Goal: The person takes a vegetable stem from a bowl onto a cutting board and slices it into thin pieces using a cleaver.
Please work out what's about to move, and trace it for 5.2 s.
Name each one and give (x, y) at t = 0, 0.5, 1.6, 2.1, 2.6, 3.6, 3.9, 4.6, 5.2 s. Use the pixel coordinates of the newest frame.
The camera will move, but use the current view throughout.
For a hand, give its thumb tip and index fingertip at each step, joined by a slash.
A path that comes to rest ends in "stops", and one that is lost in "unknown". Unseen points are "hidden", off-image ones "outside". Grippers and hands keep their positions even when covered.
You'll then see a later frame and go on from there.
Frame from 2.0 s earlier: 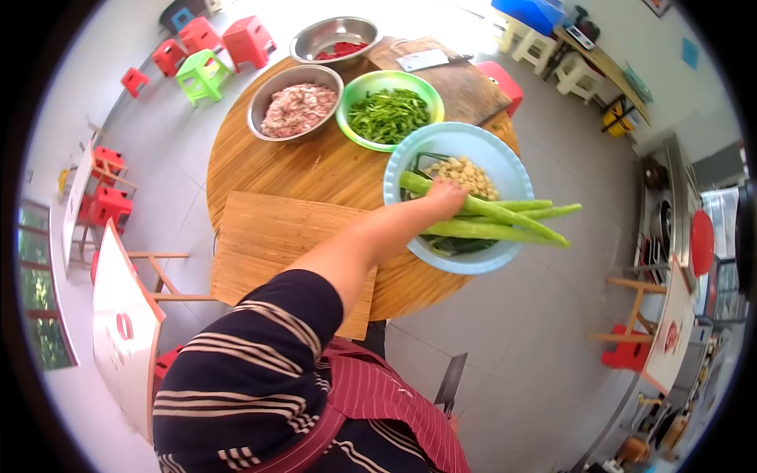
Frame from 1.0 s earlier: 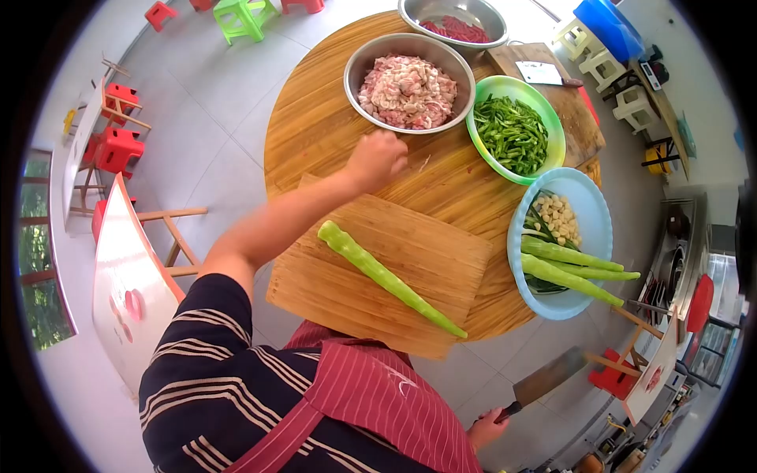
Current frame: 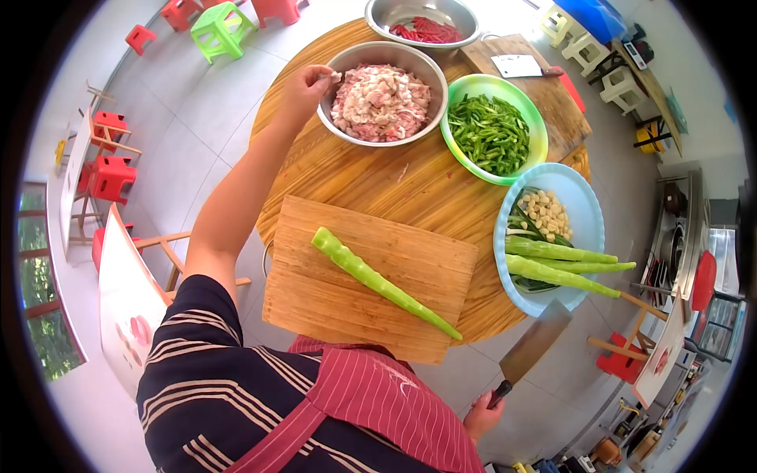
peeled green celtuce stem: (378, 283) (378, 283) (378, 283) (378, 283) (378, 283) (329, 283) (326, 285) (326, 285) (338, 293)
cleaver with dark handle: (531, 344) (520, 333) (450, 262) (447, 281) (443, 282) (417, 283) (443, 282) (438, 274) (440, 271)
pink scrap of raw meat: hidden (330, 118) (394, 249) (392, 246) (329, 151) stops
left hand: (333, 76)/(335, 74) (331, 114)/(333, 112) (359, 236)/(362, 228) (386, 235)/(384, 234) (359, 230)/(369, 218) (327, 292)/(336, 291) (380, 273)/(387, 265) (359, 153)/(364, 138) (358, 255)/(366, 249)
right hand: (488, 393)/(489, 393) (478, 386)/(481, 385) (448, 330)/(456, 326) (447, 342)/(456, 340) (440, 342)/(452, 332) (440, 329)/(444, 314) (446, 331)/(450, 322) (443, 322)/(449, 317) (441, 316)/(446, 315)

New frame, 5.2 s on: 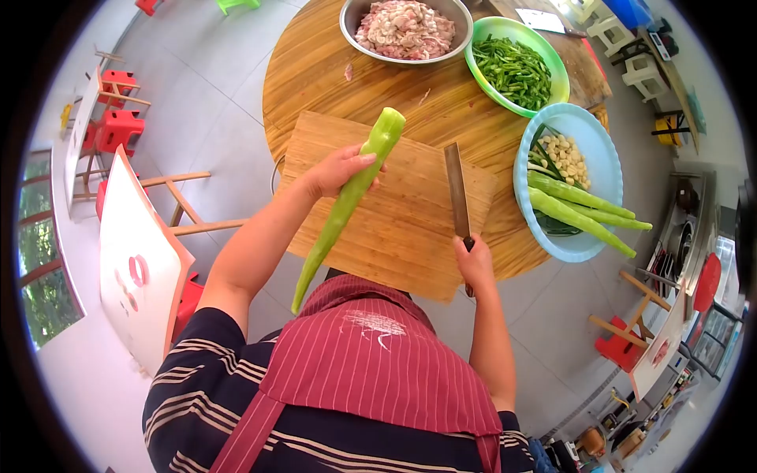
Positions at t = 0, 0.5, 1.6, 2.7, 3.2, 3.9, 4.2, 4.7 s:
peeled green celtuce stem: (349, 199) (346, 206) (370, 199) (360, 212) (364, 223) (360, 227) (358, 226) (352, 219)
cleaver with dark handle: (458, 193) (454, 194) (415, 205) (342, 218) (388, 203) (374, 238) (377, 238) (359, 213)
left hand: (374, 156)/(382, 155) (388, 177)/(389, 170) (366, 216)/(363, 193) (317, 253)/(310, 240) (357, 238)/(371, 229) (355, 245)/(362, 234) stops
right hand: (456, 242)/(461, 243) (456, 241)/(459, 246) (412, 261)/(422, 255) (364, 255)/(375, 252) (403, 243)/(412, 246) (395, 279)/(406, 282) (396, 279)/(405, 282) (378, 251)/(386, 253)

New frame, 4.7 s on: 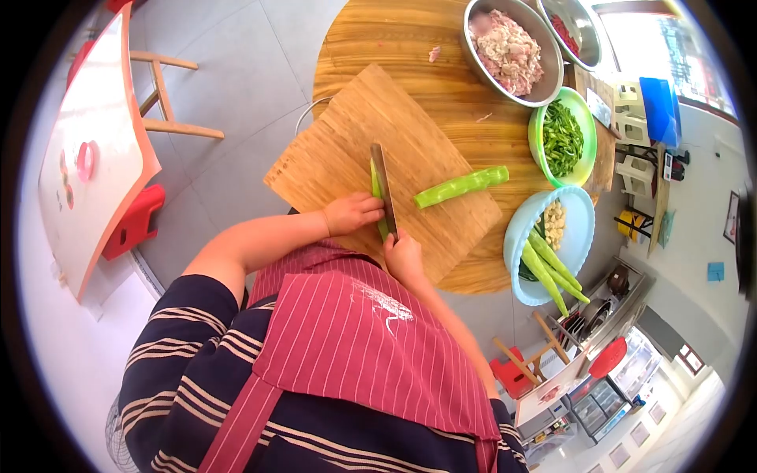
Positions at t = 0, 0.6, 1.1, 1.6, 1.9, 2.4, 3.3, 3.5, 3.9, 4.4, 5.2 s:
peeled green celtuce stem: (378, 195) (386, 210) (373, 217) (374, 216) (374, 218) (373, 214) (372, 217) (372, 219) (375, 227) stops
cleaver with dark handle: (384, 190) (399, 262) (401, 229) (402, 193) (364, 182) (360, 170) (356, 181) (360, 174) (369, 178) (357, 190) (389, 185)
left hand: (370, 220)/(381, 216) (372, 218)/(384, 214) (363, 221)/(374, 213) (368, 205)/(375, 191) (366, 205)/(372, 191) (369, 205)/(373, 192) (363, 210)/(372, 202) (363, 209)/(371, 202) (364, 217)/(374, 210) (363, 217)/(375, 209) (371, 220)/(379, 210)
right hand: (391, 235)/(394, 238) (404, 305)/(405, 307) (404, 274)/(407, 266) (406, 221)/(411, 214) (381, 234)/(388, 226) (379, 218)/(385, 215) (380, 227)/(384, 224) (381, 225)/(385, 221) (383, 227)/(388, 224) (384, 236)/(387, 237) (400, 230)/(403, 230)

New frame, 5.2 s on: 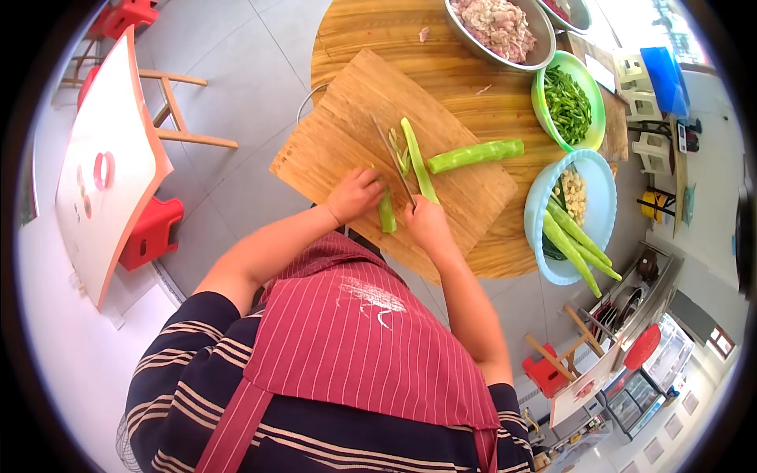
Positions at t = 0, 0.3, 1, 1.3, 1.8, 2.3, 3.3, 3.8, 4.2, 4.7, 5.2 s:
peeled green celtuce stem: (386, 208) (385, 208) (385, 212) (383, 197) (385, 181) (386, 187) (385, 184) (387, 185) (387, 185) (386, 187) (386, 181)
cleaver with dark handle: (393, 160) (369, 182) (362, 173) (383, 162) (397, 159) (374, 165) (374, 142) (373, 150) (371, 152) (370, 167) (388, 147)
left hand: (378, 197)/(385, 186) (372, 206)/(379, 195) (373, 202)/(383, 193) (383, 234)/(392, 218) (378, 185)/(385, 173) (376, 186)/(385, 174) (376, 189)/(384, 178) (374, 190)/(384, 179) (374, 190)/(382, 181) (375, 190)/(383, 180) (383, 204)/(390, 193)
right hand: (408, 204)/(412, 205) (399, 227)/(407, 225) (395, 216)/(401, 216) (404, 209)/(407, 210) (411, 207)/(416, 205) (406, 210)/(413, 208) (395, 191)/(401, 188) (402, 197)/(408, 194) (400, 199)/(404, 197) (403, 207)/(407, 205) (405, 194)/(409, 194)

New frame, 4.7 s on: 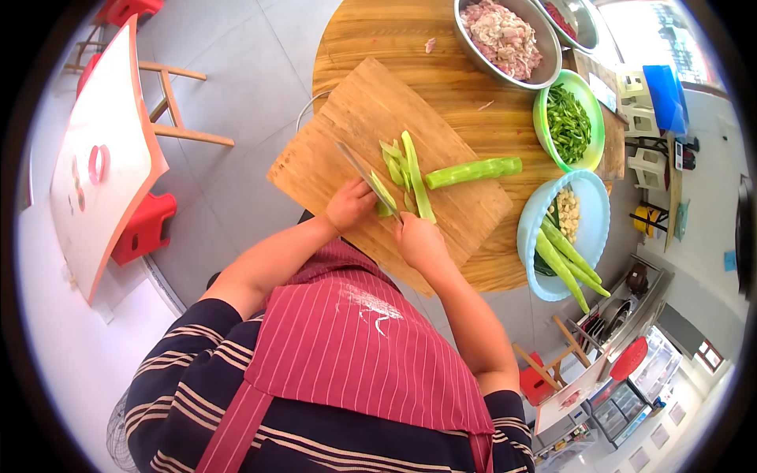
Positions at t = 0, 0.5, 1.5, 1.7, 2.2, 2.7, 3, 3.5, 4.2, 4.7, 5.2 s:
peeled green celtuce stem: (383, 200) (383, 193) (382, 186) (383, 195) (382, 191) (383, 189) (383, 194) (384, 192) (384, 201) (384, 197) (418, 180)
cleaver with dark handle: (368, 179) (387, 159) (375, 160) (367, 180) (363, 170) (372, 165) (364, 173) (375, 164) (375, 183) (371, 173) (379, 169)
left hand: (372, 202)/(380, 193) (379, 216)/(387, 206) (377, 209)/(385, 198) (380, 207)/(389, 197) (379, 207)/(385, 199) (378, 209)/(385, 200) (376, 208)/(385, 200) stops
right hand: (400, 221)/(403, 218) (402, 208)/(405, 207) (393, 207)/(399, 206) (400, 222)/(405, 221) (395, 216)/(400, 215) (397, 210)/(400, 210) (396, 218)/(400, 220) (396, 212)/(400, 215) (396, 231)/(401, 235) (392, 225)/(398, 228) (392, 217)/(397, 222)

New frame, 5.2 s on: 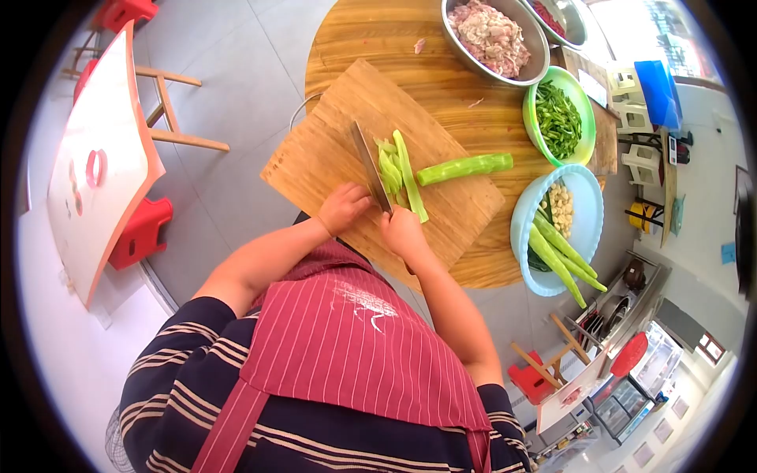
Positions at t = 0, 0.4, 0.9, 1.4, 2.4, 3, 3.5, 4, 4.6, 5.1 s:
peeled green celtuce stem: (408, 177) (408, 177) (416, 175) (339, 181) (377, 200) (365, 207) stops
cleaver with dark handle: (370, 167) (374, 165) (483, 167) (390, 177) (408, 184) (369, 167) (365, 151) (353, 152) (359, 152) (350, 158)
left hand: (363, 208)/(369, 201) (366, 210)/(373, 201) (417, 209)/(428, 206) (345, 224)/(349, 223) (362, 177)/(376, 171) (355, 177)/(363, 168) (353, 179)/(362, 169) stops
right hand: (384, 214)/(389, 219) (387, 212)/(392, 216) (460, 222)/(458, 225) (388, 224)/(386, 228) (400, 228)/(404, 235) (382, 218)/(391, 222) (371, 199)/(379, 202) (368, 199)/(376, 202) (369, 198)/(378, 202) (370, 204)/(378, 208)

